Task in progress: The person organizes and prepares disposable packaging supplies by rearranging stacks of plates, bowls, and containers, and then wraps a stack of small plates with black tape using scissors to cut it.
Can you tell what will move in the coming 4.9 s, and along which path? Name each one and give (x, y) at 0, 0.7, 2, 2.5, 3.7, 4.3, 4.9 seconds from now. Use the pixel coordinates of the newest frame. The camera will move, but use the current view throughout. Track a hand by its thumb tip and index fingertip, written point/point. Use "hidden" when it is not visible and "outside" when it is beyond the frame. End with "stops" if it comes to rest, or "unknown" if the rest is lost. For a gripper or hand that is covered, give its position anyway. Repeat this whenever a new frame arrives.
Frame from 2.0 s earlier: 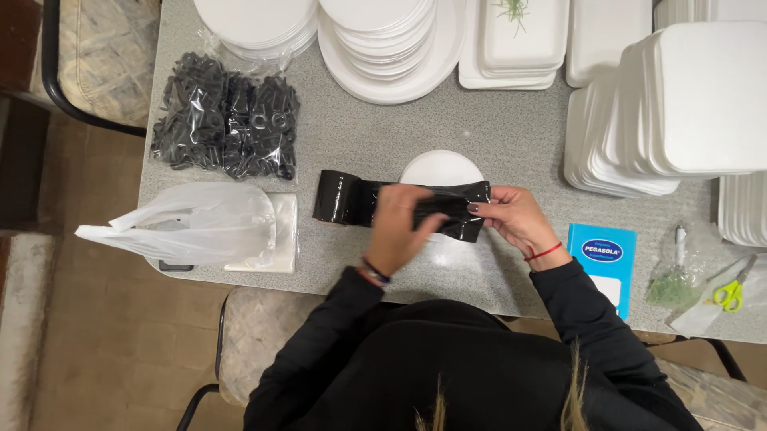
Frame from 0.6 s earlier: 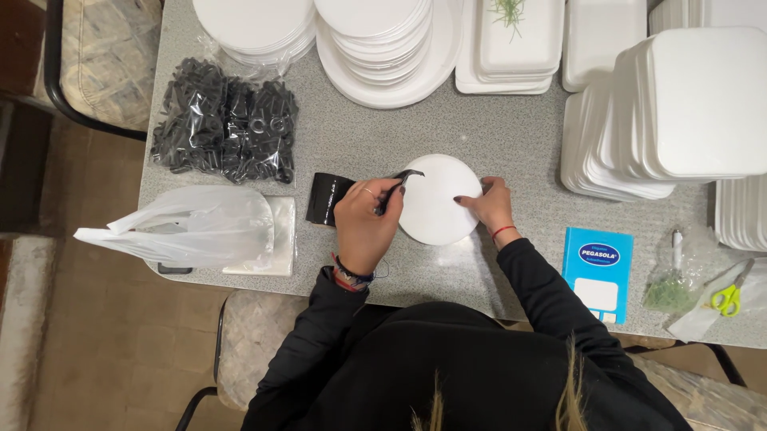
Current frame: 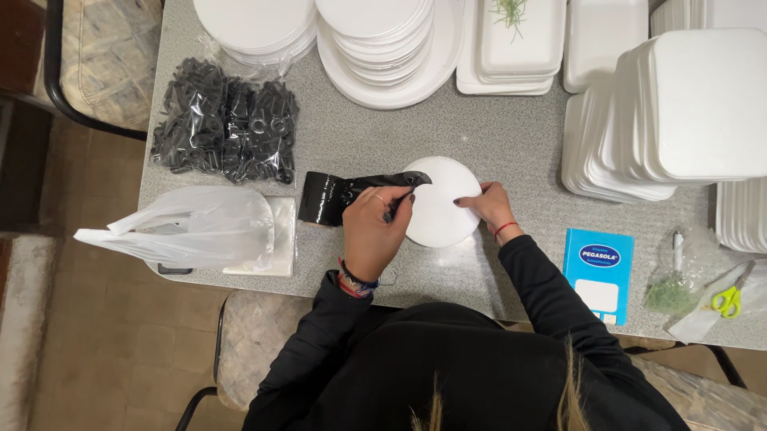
roll of black tape: (321, 199) (321, 198) (330, 197) (338, 198) (347, 197) (344, 196) (340, 197)
stack of small white round plates: (439, 201) (436, 206) (572, 215) (570, 218) (416, 212) stops
left hand: (409, 198)/(407, 189) (402, 199)/(399, 189) (477, 220)/(476, 220) (477, 227)/(476, 226) (347, 207)/(326, 171) (351, 208)/(332, 172) (363, 209)/(330, 173)
right hand: (457, 201)/(477, 189) (425, 212)/(411, 154) (573, 215)/(617, 178) (569, 216)/(609, 177) (439, 207)/(453, 185) (438, 210)/(456, 194) (484, 222)/(496, 223)

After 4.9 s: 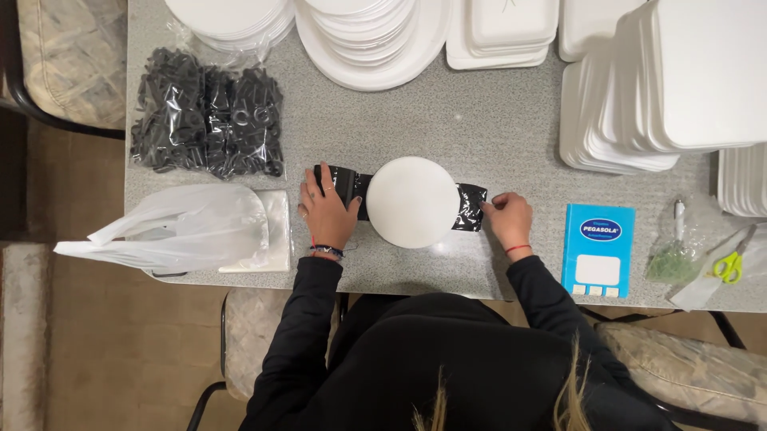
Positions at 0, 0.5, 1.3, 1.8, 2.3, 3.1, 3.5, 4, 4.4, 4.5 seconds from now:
left hand: (359, 200)/(321, 164) (394, 203)/(369, 163) (452, 223)/(456, 219) (453, 221)/(455, 220) (451, 223)/(454, 220) (427, 241)/(424, 198) (426, 241)/(424, 198) (430, 240)/(426, 199) (436, 246)/(446, 223) (436, 247)/(446, 222)
right hand: (483, 204)/(495, 204) (484, 203)/(489, 203) (477, 205)/(483, 204) (477, 204)/(483, 203) (478, 206)/(482, 204) (468, 202)/(471, 201) (452, 200)/(456, 199) (456, 209)/(447, 203) (460, 206)/(449, 199) (460, 201)/(449, 198)

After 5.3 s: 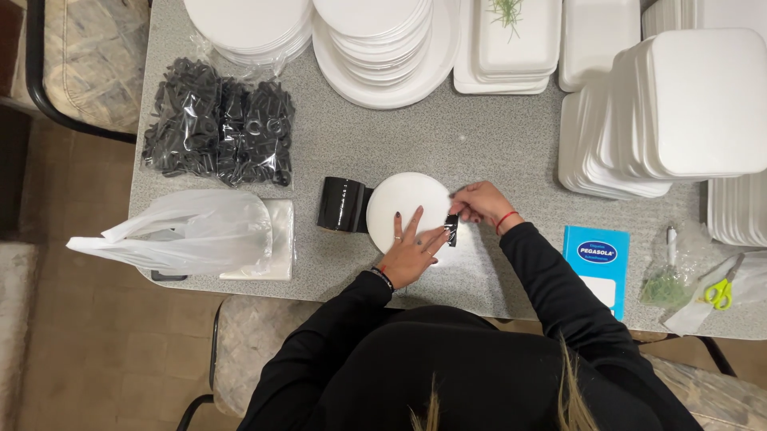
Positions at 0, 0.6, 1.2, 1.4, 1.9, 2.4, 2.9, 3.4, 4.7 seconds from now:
roll of black tape: (340, 205) (344, 205) (343, 202) (345, 202) (341, 201) (378, 208) (408, 215) (422, 216) (426, 214)
left hand: (435, 264)/(445, 236) (438, 263)/(441, 234) (359, 207)/(314, 177) (362, 214)/(312, 179) (353, 206)/(331, 196) (393, 214)/(361, 198) (425, 221)/(385, 202) (418, 217)/(392, 200) (430, 227)/(391, 204)
right hand: (454, 196)/(454, 205) (456, 238)/(455, 224) (444, 245)/(446, 228) (440, 247)/(447, 227) (436, 250)/(448, 228) (435, 249)/(449, 227) (434, 248)/(448, 225) (456, 242)/(447, 222) (461, 234)/(462, 214)

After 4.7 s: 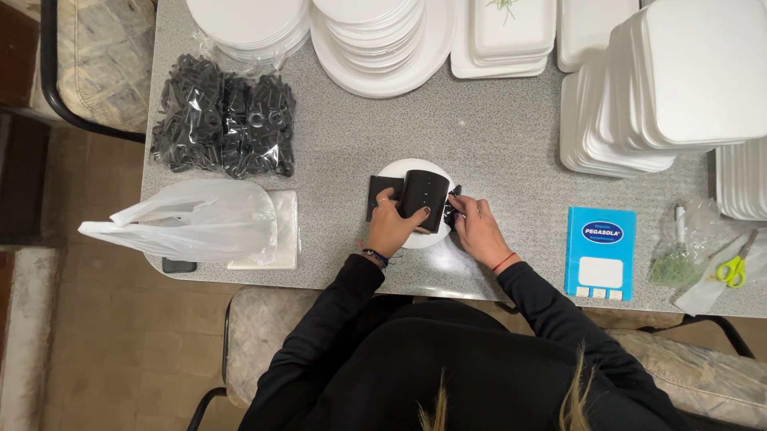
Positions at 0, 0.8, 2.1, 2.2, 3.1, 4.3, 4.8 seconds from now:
roll of black tape: (423, 200) (433, 204) (427, 204) (426, 203) (441, 198) (481, 211) (481, 210)
left hand: (427, 212)/(389, 191) (412, 204)/(405, 198) (460, 263)/(447, 242) (459, 263)/(447, 242) (456, 266)/(448, 233) (449, 267)/(447, 233) (436, 267)/(445, 247)
right hand: (458, 219)/(459, 199) (444, 248)/(464, 171) (436, 242)/(452, 173) (438, 242)/(453, 174) (448, 236)/(439, 172) (488, 249)/(466, 209) (490, 250)/(468, 207)

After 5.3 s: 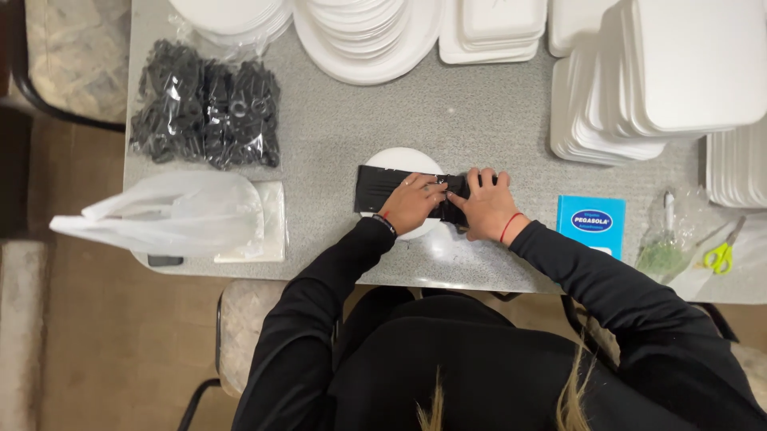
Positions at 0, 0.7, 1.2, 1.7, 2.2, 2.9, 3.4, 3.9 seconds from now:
roll of black tape: (467, 199) (478, 203) (470, 208) (470, 208) (465, 206) (485, 178) (461, 182) hidden
stack of small white round plates: (401, 193) (404, 209) (401, 213) (399, 212) (394, 214) (415, 205) (430, 204) (439, 205)
left hand: (435, 205)/(444, 192) (432, 202)/(444, 179) (431, 204)/(444, 179) (430, 207)/(443, 179) (424, 204)/(433, 184) (430, 200)/(443, 169) (435, 199)/(453, 164) (440, 165)/(442, 148)
right hand: (473, 239)/(452, 197) (465, 233)/(478, 191) (440, 237)/(442, 233) (442, 229)/(445, 232) (451, 223)/(505, 203) (478, 198)/(502, 157) (472, 192)/(463, 159) (477, 175)/(461, 171)

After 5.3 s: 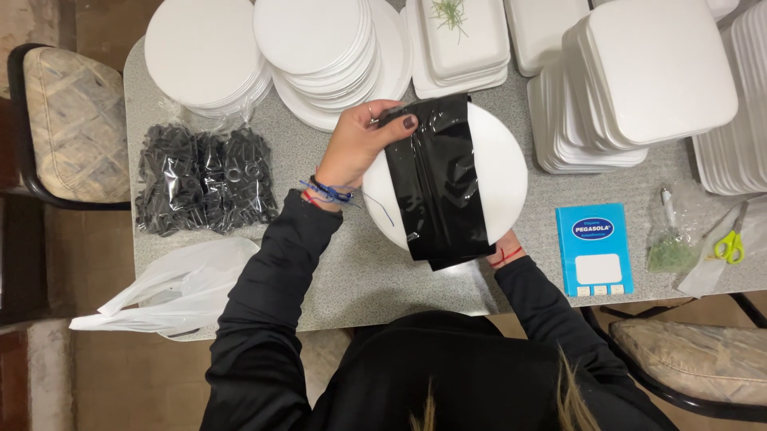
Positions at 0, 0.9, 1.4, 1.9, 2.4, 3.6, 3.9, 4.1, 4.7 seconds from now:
roll of black tape: hidden (461, 252) (462, 253) (468, 243) (466, 240) (448, 226) (444, 229) (442, 230) (443, 237)
stack of small white round plates: (445, 178) (419, 130) (417, 145) (421, 191) (424, 221) (430, 225) stops
left hand: (410, 119)/(414, 110) (388, 83)/(379, 74) (393, 112)/(375, 98) (383, 195)/(370, 183) (390, 223)/(378, 214) (461, 231)/(455, 216) (459, 235)/(454, 222) (460, 236)/(446, 220) (454, 238)/(441, 225)
right hand: (486, 203)/(470, 193) (480, 229)/(470, 207) (484, 230)/(472, 211) (487, 223)/(476, 209) (472, 211)/(462, 217) (470, 195)/(466, 224) (470, 229)/(464, 226) stops

